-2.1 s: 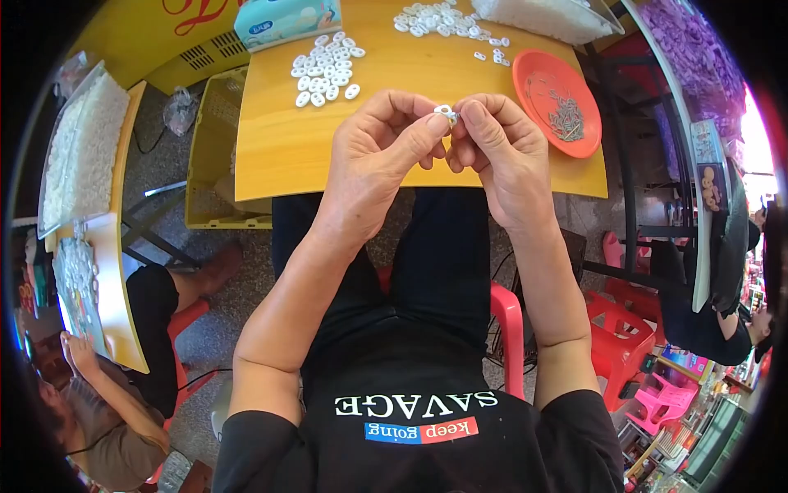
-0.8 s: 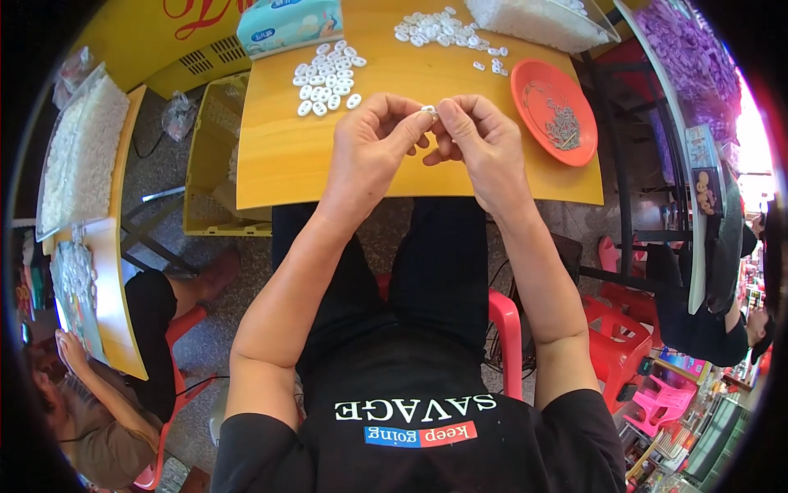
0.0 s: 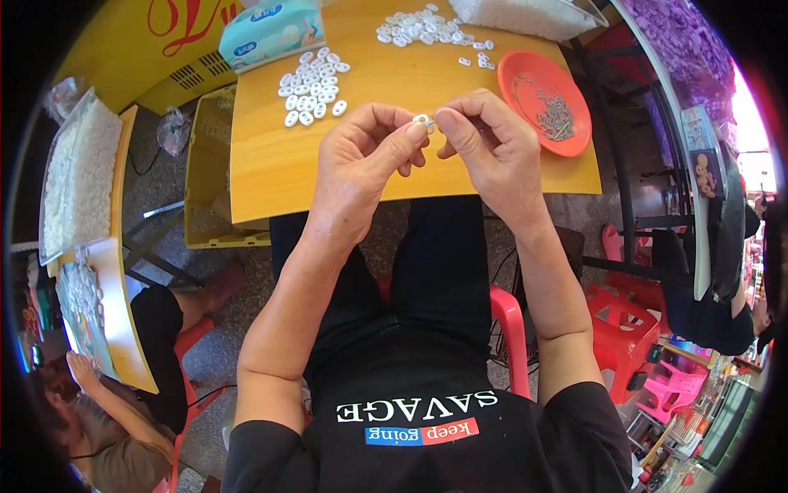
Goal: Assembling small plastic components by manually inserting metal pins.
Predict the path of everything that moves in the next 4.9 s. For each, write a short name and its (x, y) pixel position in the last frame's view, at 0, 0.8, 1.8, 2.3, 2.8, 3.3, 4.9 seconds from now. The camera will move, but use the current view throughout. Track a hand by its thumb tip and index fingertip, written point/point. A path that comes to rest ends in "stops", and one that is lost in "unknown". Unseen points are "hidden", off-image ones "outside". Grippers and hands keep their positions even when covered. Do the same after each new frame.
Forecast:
small white plastic insert: (421, 121) (413, 122) (407, 113) (408, 111) (429, 133) (431, 128) (427, 126)
white oval plastic shell: (479, 46) (479, 46) (461, 60) (449, 71) (447, 100) (456, 108) (450, 120)
thin metal pin: (431, 122) hidden (416, 112) (417, 110) (440, 133) (441, 126) (437, 127)
left hand: (421, 124)/(418, 127) (412, 127)/(408, 126) (404, 118)/(404, 117) (407, 115)/(405, 110) (426, 140)/(426, 133) (428, 132)/(427, 129) (427, 128)/(426, 130)
right hand: (440, 120)/(443, 116) (426, 116)/(432, 122) (478, 45)/(482, 43) (463, 70)/(444, 60) (455, 114)/(445, 86) (465, 107)/(449, 94) (460, 123)/(452, 107)

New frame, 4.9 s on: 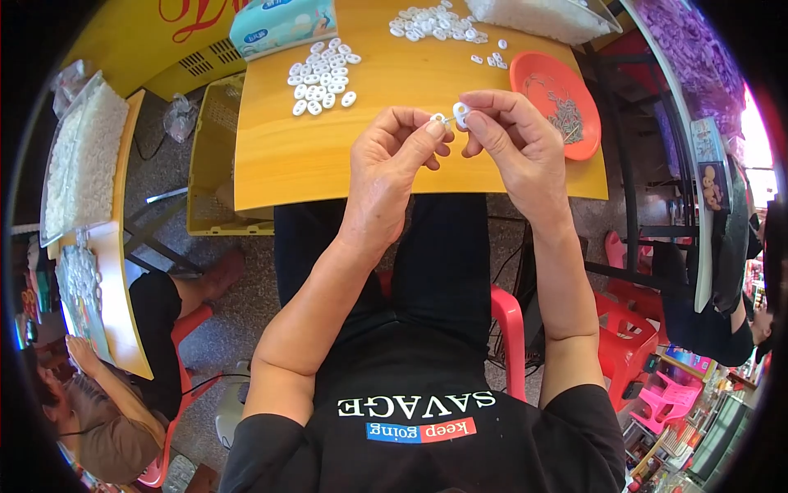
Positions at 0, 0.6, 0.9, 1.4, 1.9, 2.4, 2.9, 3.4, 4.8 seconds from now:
white oval plastic shell: (462, 115) (449, 114) (445, 113) (433, 131) (411, 130) (391, 103) (197, 163) hidden hidden
small white plastic insert: (477, 59) (477, 59) (477, 59) (477, 59) (477, 59) (477, 59) (477, 59) hidden (456, 120)
left hand: (438, 122)/(437, 124) (438, 123)/(438, 127) (441, 121)/(441, 123) (431, 137)/(448, 110) (408, 138)/(440, 120) (382, 104)/(404, 93) (205, 158)/(197, 150) (242, 135)/(233, 110) (460, 116)/(462, 115)
right hand: (472, 118)/(465, 102) (461, 121)/(453, 101) (458, 119)/(451, 104) (455, 128)/(447, 75) (430, 137)/(445, 54) (425, 113)/(428, 59) (491, 53)/(492, 48) (474, 59)/(481, 57) (527, 98)/(530, 98)

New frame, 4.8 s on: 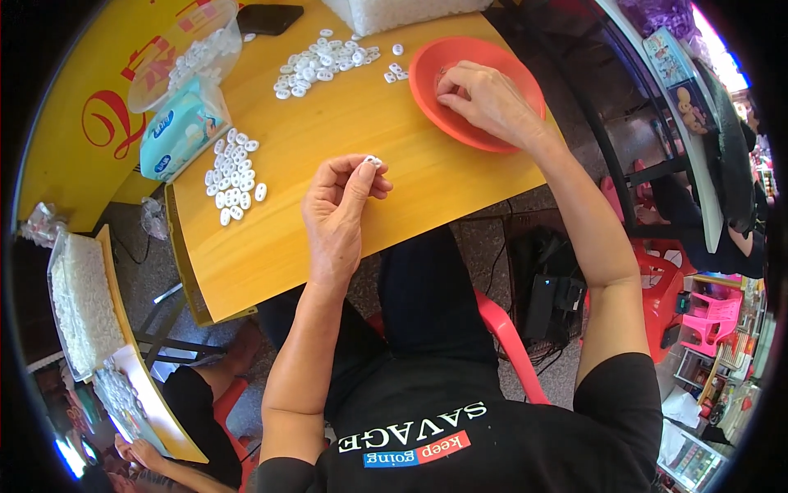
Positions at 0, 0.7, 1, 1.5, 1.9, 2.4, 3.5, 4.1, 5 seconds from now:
small white plastic insert: (373, 161) (373, 159) (372, 158) (370, 157) (361, 172) (359, 189) (351, 174) (356, 190) (344, 168)
thin metal pin: hidden hidden hidden hidden (370, 170) (361, 193) (355, 177) (357, 196) (350, 171)
right hand: (447, 96)/(450, 93) (452, 97)/(453, 91) (450, 97)/(452, 93) (465, 79)/(453, 66) (383, 162)/(374, 160) (371, 188)/(364, 184) (364, 170)/(363, 168) (361, 191)/(371, 180) (350, 158)/(354, 163)

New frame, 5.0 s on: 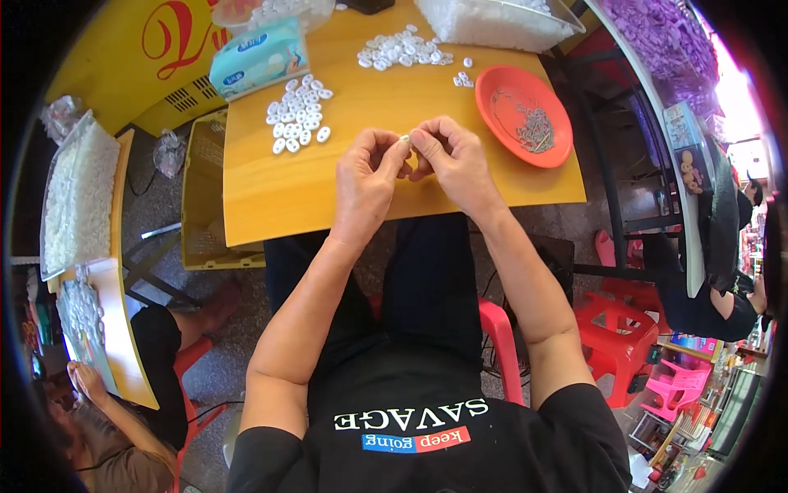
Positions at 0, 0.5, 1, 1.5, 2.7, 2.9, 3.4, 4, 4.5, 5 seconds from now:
small white plastic insert: (405, 139) (406, 133) (406, 135) (400, 135) (413, 154) (412, 152) (408, 152) (404, 153) (405, 154) (411, 152)
white oval plastic shell: (468, 62) (458, 72) (445, 86) (428, 104) (438, 128) (430, 135) (424, 137) (429, 135) (419, 144) (417, 146)
left hand: (406, 142)/(404, 144) (405, 136)/(404, 138) (405, 137)/(404, 142) (398, 141)/(398, 134) (412, 160)/(410, 158) (412, 157)/(410, 155) (409, 157)/(407, 155) (405, 157)/(403, 156) (407, 157)/(405, 156) (415, 160)/(412, 159)
right hand: (418, 130)/(417, 137) (459, 64)/(461, 66) (465, 57)/(475, 55) (439, 97)/(426, 94) (454, 131)/(444, 123) (447, 141)/(439, 129) (441, 142)/(437, 123) (438, 140)/(426, 120) (427, 153)/(418, 132) (426, 157)/(415, 135)

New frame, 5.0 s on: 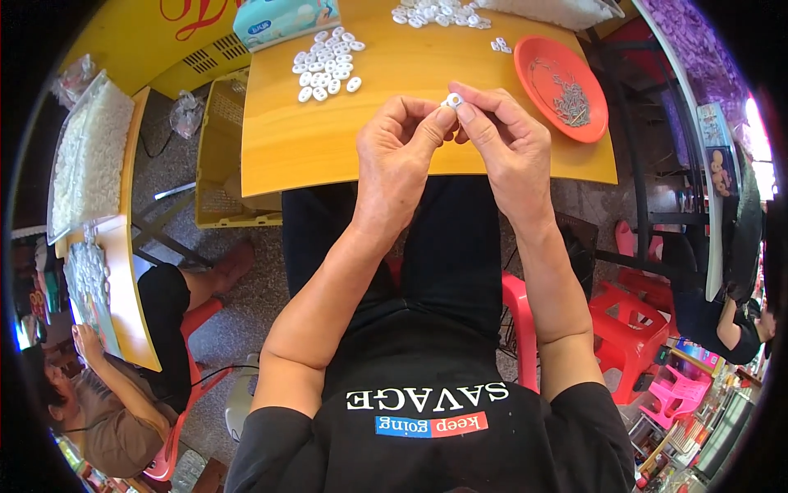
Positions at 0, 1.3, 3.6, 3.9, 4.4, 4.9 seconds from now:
white oval plastic shell: (454, 100) (192, 105) hidden hidden hidden hidden
left hand: (452, 112)/(447, 113) (207, 105)/(200, 88) (565, 391)/(558, 432) (541, 331)/(536, 366) (545, 374)/(548, 416) unknown
right hand: (464, 111)/(452, 88) (511, 31)/(506, 23) (517, 54)/(522, 47) (510, 58)/(512, 49) (469, 54)/(471, 48) (506, 52)/(506, 48)

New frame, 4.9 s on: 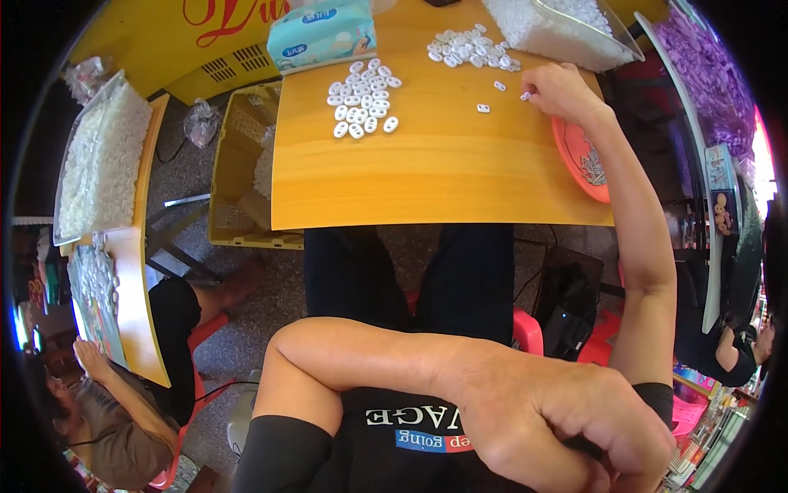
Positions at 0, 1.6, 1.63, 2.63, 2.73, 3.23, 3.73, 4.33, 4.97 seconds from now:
small white plastic insert: (499, 86) (499, 86) (499, 86) (499, 86) (491, 85) (490, 110) (531, 136) (569, 165) (563, 158)
small white plastic insert: (526, 96) (467, 73) (468, 73) hidden hidden hidden (506, 93) stops
left hand: outside (415, 162)/(429, 159) (419, 159)/(432, 156) (446, 135)/(449, 124) (447, 136)/(450, 125) (440, 123)/(442, 114) (453, 141)/(448, 137) (488, 158)/(488, 155) (491, 152)/(490, 151)
right hand: (534, 93)/(534, 89) (468, 70)/(475, 68) (468, 70)/(473, 69) (474, 75)/(472, 69) (471, 83)/(469, 76) (463, 105)/(457, 99) (468, 131)/(463, 106) (573, 136)/(572, 129) (569, 133)/(571, 128)

